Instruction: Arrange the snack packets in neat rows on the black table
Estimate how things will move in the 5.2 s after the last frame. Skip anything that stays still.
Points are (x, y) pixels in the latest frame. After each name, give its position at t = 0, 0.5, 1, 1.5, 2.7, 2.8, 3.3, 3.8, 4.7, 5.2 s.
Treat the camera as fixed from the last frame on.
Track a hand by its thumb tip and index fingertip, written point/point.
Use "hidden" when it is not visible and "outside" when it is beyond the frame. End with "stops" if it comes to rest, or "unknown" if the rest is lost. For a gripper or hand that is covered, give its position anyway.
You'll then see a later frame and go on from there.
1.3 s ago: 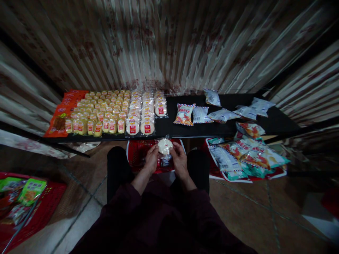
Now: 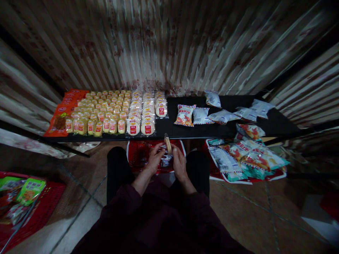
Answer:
round rice cracker packet with red label: (168, 145) (170, 146) (170, 146) (168, 141) (168, 124) (168, 123) (166, 118) (165, 116) stops
left hand: (166, 149)/(165, 145) (165, 153)/(166, 145) (166, 153)/(166, 145) (162, 148)/(166, 140) (163, 136)/(166, 128) (163, 136)/(166, 127) (164, 134)/(167, 124) (165, 132)/(166, 122) (166, 129)/(166, 119) (166, 128)/(166, 119)
right hand: (175, 150)/(169, 145) (172, 150)/(170, 147) (173, 150)/(173, 146) (174, 143)/(172, 141) (173, 128)/(172, 124) (172, 126)/(172, 123) (170, 122)/(170, 119) (169, 119)/(169, 116) stops

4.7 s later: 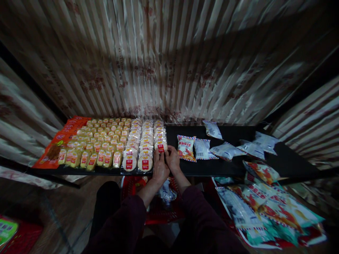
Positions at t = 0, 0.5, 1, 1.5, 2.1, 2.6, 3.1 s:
left hand: (164, 163)/(164, 151) (164, 162)/(164, 151) (164, 161)/(163, 151) (164, 161)/(163, 149) (163, 160)/(164, 148) (165, 161)/(164, 150) (168, 170)/(167, 158)

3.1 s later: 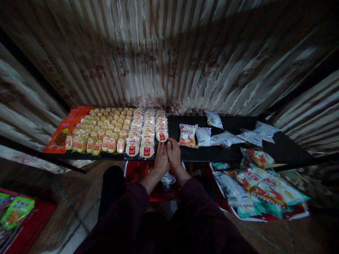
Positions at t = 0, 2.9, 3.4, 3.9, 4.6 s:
right hand: (169, 143)/(168, 139) (155, 176)/(153, 169) unknown

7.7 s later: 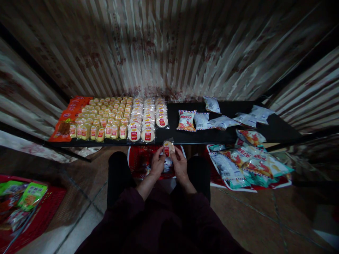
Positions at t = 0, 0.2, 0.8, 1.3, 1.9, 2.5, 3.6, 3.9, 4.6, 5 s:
round rice cracker packet with red label: (168, 148) (167, 148) (162, 149) (163, 147) (167, 145) (169, 143) (167, 132) (166, 129) (164, 126) (163, 125)
left hand: (166, 155)/(164, 148) (166, 151)/(165, 148) (160, 149)/(164, 148) (160, 146)/(164, 146) (167, 150)/(166, 142) (168, 152)/(166, 140) (165, 144)/(166, 134) (167, 141)/(167, 131) (170, 135)/(167, 128) (170, 135)/(168, 128)
right hand: (172, 152)/(172, 147) (169, 153)/(169, 147) (169, 154)/(167, 148) (170, 153)/(168, 146) (166, 152)/(169, 143) (174, 147)/(170, 144) (172, 135)/(172, 132) (171, 132)/(171, 129) (169, 131)/(169, 126) (170, 133)/(168, 127)

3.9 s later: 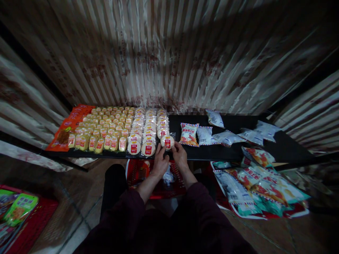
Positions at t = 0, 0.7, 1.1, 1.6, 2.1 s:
left hand: (168, 157)/(168, 145) (171, 150)/(168, 142) stops

